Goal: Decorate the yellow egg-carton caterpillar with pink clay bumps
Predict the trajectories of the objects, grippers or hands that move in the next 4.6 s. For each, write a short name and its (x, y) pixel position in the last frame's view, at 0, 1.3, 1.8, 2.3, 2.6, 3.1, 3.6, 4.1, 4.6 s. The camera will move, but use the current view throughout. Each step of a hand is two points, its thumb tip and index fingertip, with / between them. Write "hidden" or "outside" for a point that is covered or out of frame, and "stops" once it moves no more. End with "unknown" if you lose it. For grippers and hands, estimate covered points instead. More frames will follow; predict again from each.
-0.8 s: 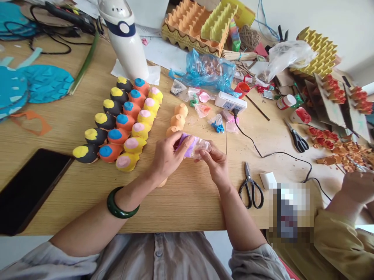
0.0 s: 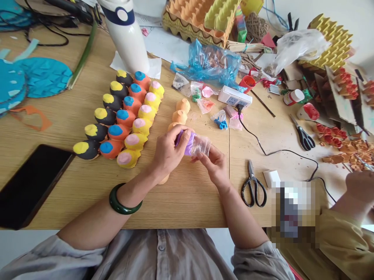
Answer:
small clear bag of purple clay: (192, 145) (200, 146) (201, 147) (199, 144) (200, 144) (202, 139) (197, 144) (197, 152) (198, 153)
left hand: (190, 130)/(192, 136) (195, 141)/(192, 147) (197, 144)/(193, 148) (195, 145)/(197, 132) (192, 146)/(199, 131) (194, 144)/(197, 135) (190, 150)/(193, 148) (192, 150)/(196, 145) (193, 152)/(196, 150)
right hand: (196, 154)/(194, 140) (195, 149)/(198, 141) (200, 148)/(199, 144) (206, 145)/(203, 138) (216, 141)/(203, 143) (206, 143)/(208, 147) (200, 150)/(201, 149) (198, 147)/(198, 148) (198, 152)/(205, 146)

